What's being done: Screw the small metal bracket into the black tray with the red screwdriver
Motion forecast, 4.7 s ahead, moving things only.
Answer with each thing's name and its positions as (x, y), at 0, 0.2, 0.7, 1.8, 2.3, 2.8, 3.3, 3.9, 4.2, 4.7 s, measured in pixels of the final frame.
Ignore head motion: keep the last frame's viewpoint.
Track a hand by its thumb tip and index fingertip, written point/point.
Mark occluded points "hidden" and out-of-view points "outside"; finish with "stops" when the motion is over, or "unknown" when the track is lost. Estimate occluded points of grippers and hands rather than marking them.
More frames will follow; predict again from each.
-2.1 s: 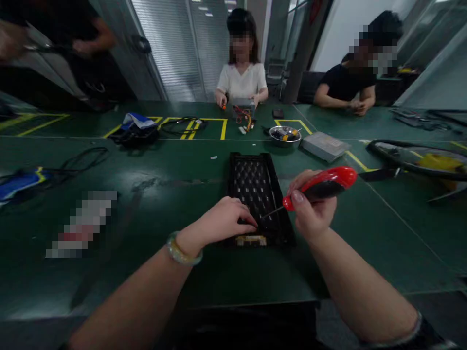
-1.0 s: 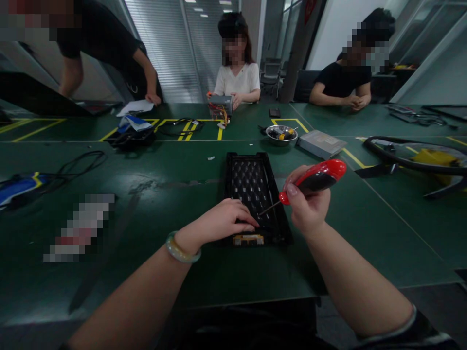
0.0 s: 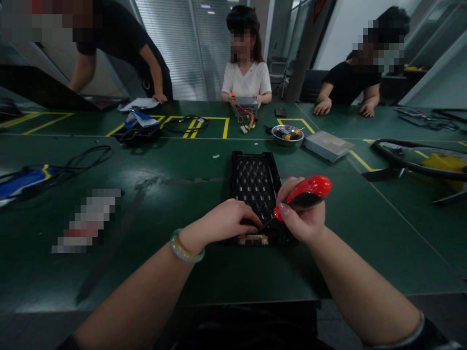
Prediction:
red and black screwdriver: (298, 197) (299, 196) (296, 191) (325, 175) (317, 181) (300, 194) (296, 194) (286, 186) (285, 186) (288, 188)
right hand: (277, 209)/(286, 207) (278, 207)/(286, 205) (278, 200)/(283, 198) (309, 175)/(309, 177) (296, 186)/(299, 188) (278, 206)/(285, 202) (276, 206)/(283, 203) (264, 205)/(272, 189) (291, 191)/(275, 167) (273, 209)/(285, 178)

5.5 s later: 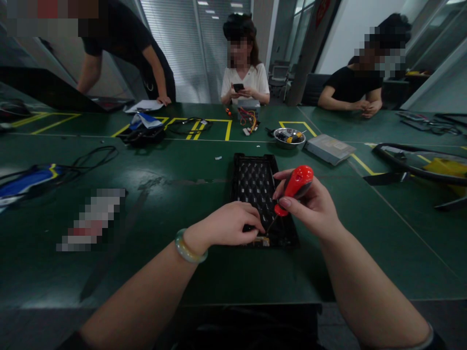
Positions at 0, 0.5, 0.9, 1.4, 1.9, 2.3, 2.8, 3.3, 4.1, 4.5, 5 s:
red and black screwdriver: (292, 191) (296, 190) (323, 178) (334, 173) (323, 174) (317, 175) (298, 180) (285, 194) (292, 192) stops
left hand: (257, 231)/(267, 234) (258, 235)/(263, 238) (257, 234)/(265, 238) (268, 211)/(272, 209) (267, 202)/(267, 201) (257, 200)/(257, 199) (261, 204)/(263, 203) (260, 195)/(269, 177) (263, 201)/(272, 184) (264, 203)/(270, 194) (265, 201)/(267, 196)
right hand: (279, 204)/(278, 177) (287, 197)/(281, 173) (319, 173)/(313, 163) (328, 166)/(335, 158) (317, 168)/(319, 162) (312, 167)/(314, 163) (287, 180)/(298, 166) (262, 206)/(273, 197) (270, 203)/(268, 197) stops

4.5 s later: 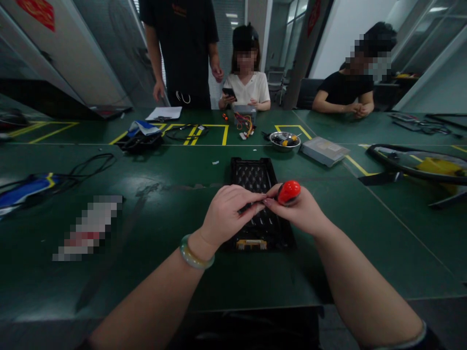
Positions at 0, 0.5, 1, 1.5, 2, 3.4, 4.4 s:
red and black screwdriver: (287, 194) (286, 193) (289, 184) (289, 184) (289, 184) (307, 196) (304, 193)
left hand: (259, 206)/(265, 198) (260, 204)/(262, 199) (266, 230)/(268, 226) (271, 242)/(271, 237) (270, 242)/(271, 237) (265, 222)/(265, 221) (257, 212)/(257, 213)
right hand: (266, 207)/(265, 202) (264, 205)/(263, 201) (271, 191)/(267, 181) (271, 191)/(267, 184) (270, 192)/(266, 184) (286, 202)/(290, 205) (281, 208)/(284, 196)

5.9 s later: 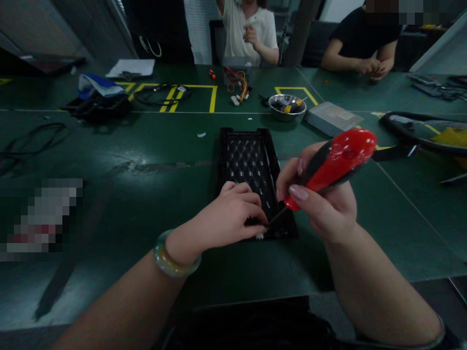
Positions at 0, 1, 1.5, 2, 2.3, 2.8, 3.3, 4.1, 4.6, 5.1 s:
red and black screwdriver: (323, 173) (320, 177) (317, 177) (313, 177) (311, 177) (309, 170) (317, 177) (329, 159) (315, 148) (265, 186)
left hand: (268, 231)/(265, 227) (267, 230)/(265, 228) (267, 231)/(266, 227) (266, 231)/(266, 227) (267, 232)/(266, 228) (268, 233)/(266, 227) (269, 233)/(266, 227) (269, 233)/(265, 226) (270, 235)/(267, 222) (237, 175)/(238, 176)
right hand: (288, 194)/(299, 180) (292, 204)/(284, 161) unknown

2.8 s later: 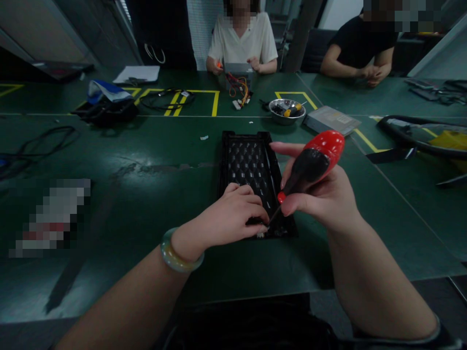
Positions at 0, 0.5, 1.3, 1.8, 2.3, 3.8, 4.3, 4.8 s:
red and black screwdriver: (306, 170) (313, 177) (324, 161) (312, 150) (265, 187) outside stops
left hand: (269, 231)/(266, 226) (269, 232)/(266, 226) (269, 231)/(265, 225) (270, 233)/(267, 221) (239, 175)/(240, 177) (222, 178)/(219, 159) stops
right hand: (276, 211)/(281, 153) (287, 204)/(280, 189) (312, 176)/(303, 156) (298, 156)/(310, 139) (271, 189)/(250, 181) (277, 170)/(273, 176) stops

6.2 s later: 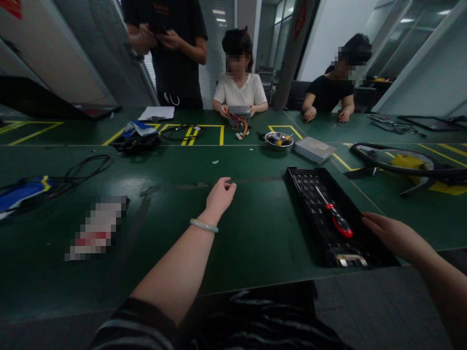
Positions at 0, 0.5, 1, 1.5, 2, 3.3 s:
left hand: (235, 184)/(230, 179) (235, 185)/(231, 180) (235, 186)/(231, 180) (238, 184)/(239, 186) (253, 196)/(249, 189) (255, 197)/(255, 193)

